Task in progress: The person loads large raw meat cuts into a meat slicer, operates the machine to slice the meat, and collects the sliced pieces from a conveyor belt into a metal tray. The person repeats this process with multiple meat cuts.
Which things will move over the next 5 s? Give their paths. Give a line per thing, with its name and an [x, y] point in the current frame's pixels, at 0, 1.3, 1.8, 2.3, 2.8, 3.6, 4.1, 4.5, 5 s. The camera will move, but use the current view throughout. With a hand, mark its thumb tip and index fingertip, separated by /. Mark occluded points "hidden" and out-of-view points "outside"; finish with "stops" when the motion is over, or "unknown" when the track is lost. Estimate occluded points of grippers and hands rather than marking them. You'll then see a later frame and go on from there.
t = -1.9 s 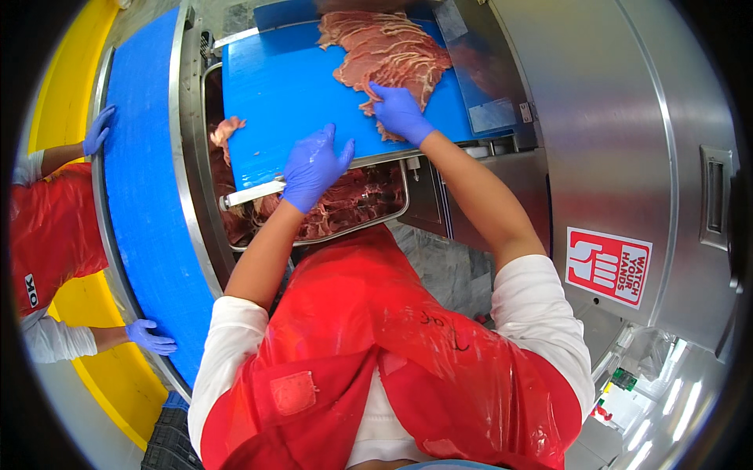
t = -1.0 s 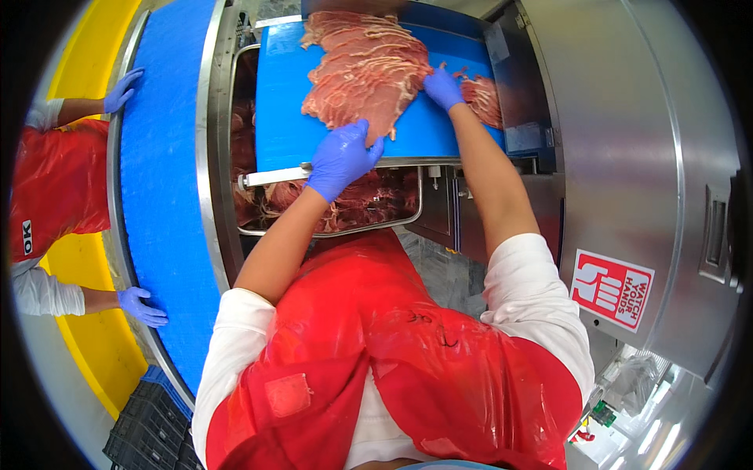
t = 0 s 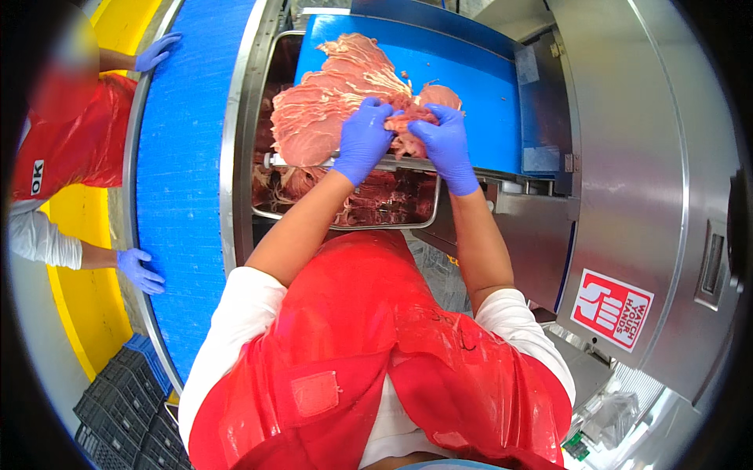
large pile of sliced meat: [331, 101] [347, 195] stops
small pile of meat slices: [421, 117] [389, 81] hidden hidden hidden hidden hidden hidden hidden
left hand: [397, 120]/[390, 116] [407, 118]/[395, 95] [387, 109]/[367, 87] [393, 108]/[379, 96] [406, 122]/[393, 121] [406, 134]/[391, 124] [390, 113]/[381, 106] [478, 231]/[481, 226] [412, 279]/[410, 271]
right hand: [413, 124]/[408, 117] [402, 114]/[407, 98] [362, 78]/[341, 82] [438, 130]/[440, 127] [430, 141]/[436, 139] [429, 140]/[433, 139] [418, 256]/[417, 254] [412, 358]/[408, 362] [420, 359]/[415, 360]

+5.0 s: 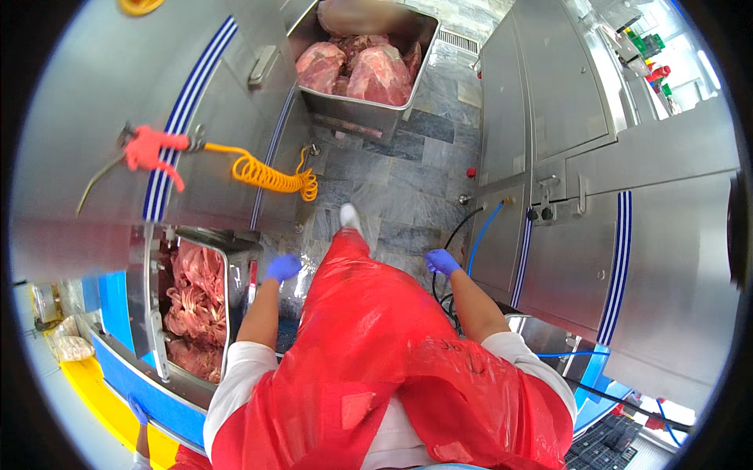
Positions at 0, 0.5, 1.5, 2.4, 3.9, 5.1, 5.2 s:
left hand: [301, 265]/[295, 264] [343, 182]/[337, 188] [400, 79]/[397, 87] [416, 45]/[414, 52] [400, 34]/[403, 41] outside outside
right hand: [425, 256]/[426, 262] [473, 207]/[471, 211] [472, 60]/[474, 66] [466, 9]/[466, 11] outside outside outside

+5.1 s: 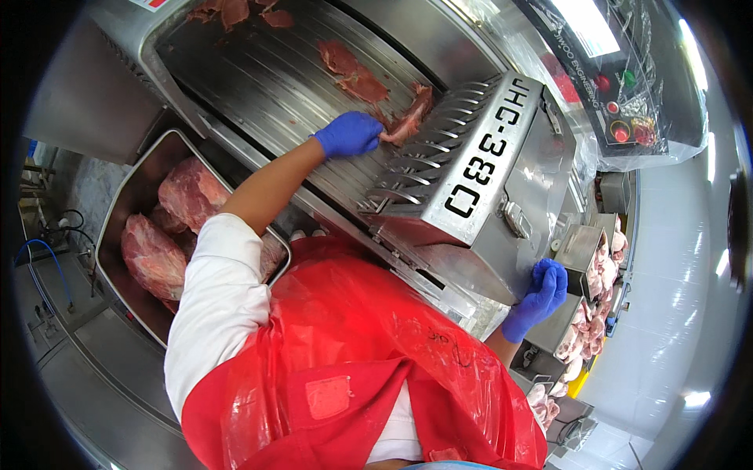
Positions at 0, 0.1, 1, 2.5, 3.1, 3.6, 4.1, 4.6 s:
small leftover meat end piece: [379, 103] [380, 103] [306, 29] [316, 148] hidden hidden [245, 252] [216, 238]
left hand: [375, 141]/[376, 134] [374, 137]/[373, 130] [289, 9]/[290, 4] outside [284, 110]/[289, 104] [233, 271]/[226, 268] [245, 245]/[238, 246] [204, 247]/[200, 232]
right hand: [549, 270]/[543, 265] [550, 269]/[544, 263] [544, 268]/[537, 265] [539, 279]/[530, 273] [553, 277]/[543, 271] [574, 256]/[580, 243] [582, 238]/[578, 231] [572, 263]/[569, 255]

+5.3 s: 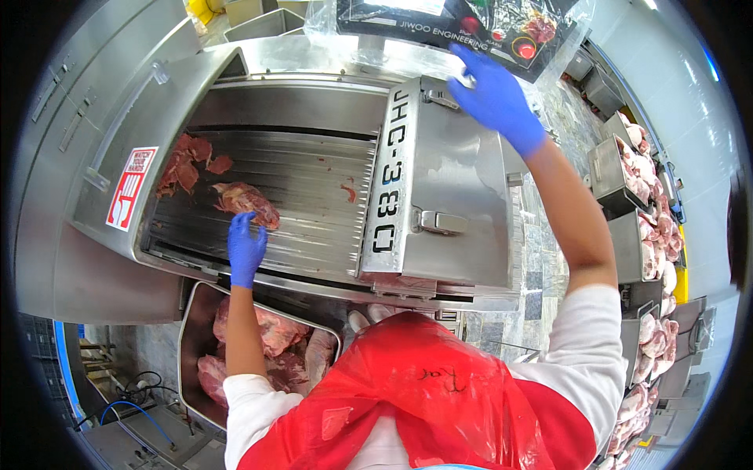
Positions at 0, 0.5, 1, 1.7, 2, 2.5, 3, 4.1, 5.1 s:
small leftover meat end piece: [247, 203] [246, 204] [246, 204] [246, 204] [246, 204] [238, 186] [202, 154] [204, 148] hidden
left hand: [261, 228]/[252, 213] [251, 327]/[245, 321] [252, 310]/[247, 303] [261, 285]/[256, 276] [273, 221]/[254, 204] [269, 184]/[256, 169] [233, 164]/[231, 151] [264, 337]/[257, 329] [318, 406]/[315, 406]
right hand: [454, 80]/[459, 47] [417, 42]/[428, 13] [423, 38]/[439, 14] [417, 57]/[419, 32] [489, 197]/[479, 171] [502, 260]/[499, 246] [504, 254]/[504, 257] [428, 25]/[437, 5] [356, 147]/[334, 136]

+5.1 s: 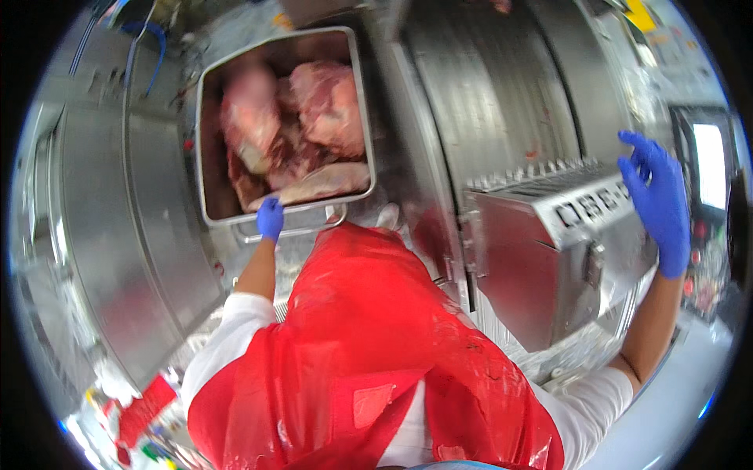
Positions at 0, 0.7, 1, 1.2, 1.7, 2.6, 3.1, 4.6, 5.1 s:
large fat-covered meat cut: [315, 186] [315, 186] [315, 203] [317, 212] [318, 206] [269, 156] [500, 120] [527, 109] [538, 93]
left hand: [277, 203]/[275, 200] [257, 190]/[261, 192] [276, 201]/[286, 204] [280, 202]/[291, 209] [284, 204]/[285, 220] [217, 187]/[228, 184] [386, 107]/[416, 124] [531, 101]/[530, 65] [496, 61]/[509, 70]
right hand: [626, 163]/[625, 139] [293, 133]/[304, 132] [350, 170]/[363, 171] [352, 179]/[364, 183] [347, 178]/[360, 189] [311, 87]/[356, 99] [627, 46]/[628, 65] [518, 44]/[539, 56] [652, 108]/[671, 112]

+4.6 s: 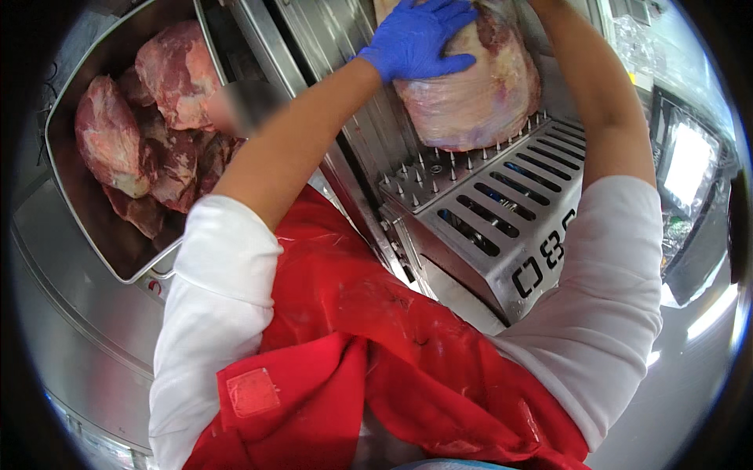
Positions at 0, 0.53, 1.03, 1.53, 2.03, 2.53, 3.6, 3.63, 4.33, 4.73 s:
large fat-covered meat cut: [465, 70] [481, 56] [467, 25] stops
left hand: [472, 58]/[473, 3] outside/[435, 3] [162, 136]/[173, 128] [189, 216]/[186, 213] [208, 215]/[210, 217] [207, 214]/[213, 219] [227, 323]/[232, 320] [235, 327]/[238, 324] [236, 330]/[237, 325] [150, 329]/[152, 326]
right hand: outside [641, 101]/[657, 104] [660, 127]/[669, 134] [654, 130]/[671, 134] [648, 154]/[672, 160] [645, 172]/[657, 175] [297, 353]/[297, 337] [282, 343]/[282, 327] [233, 233]/[236, 227] [149, 241]/[147, 237]

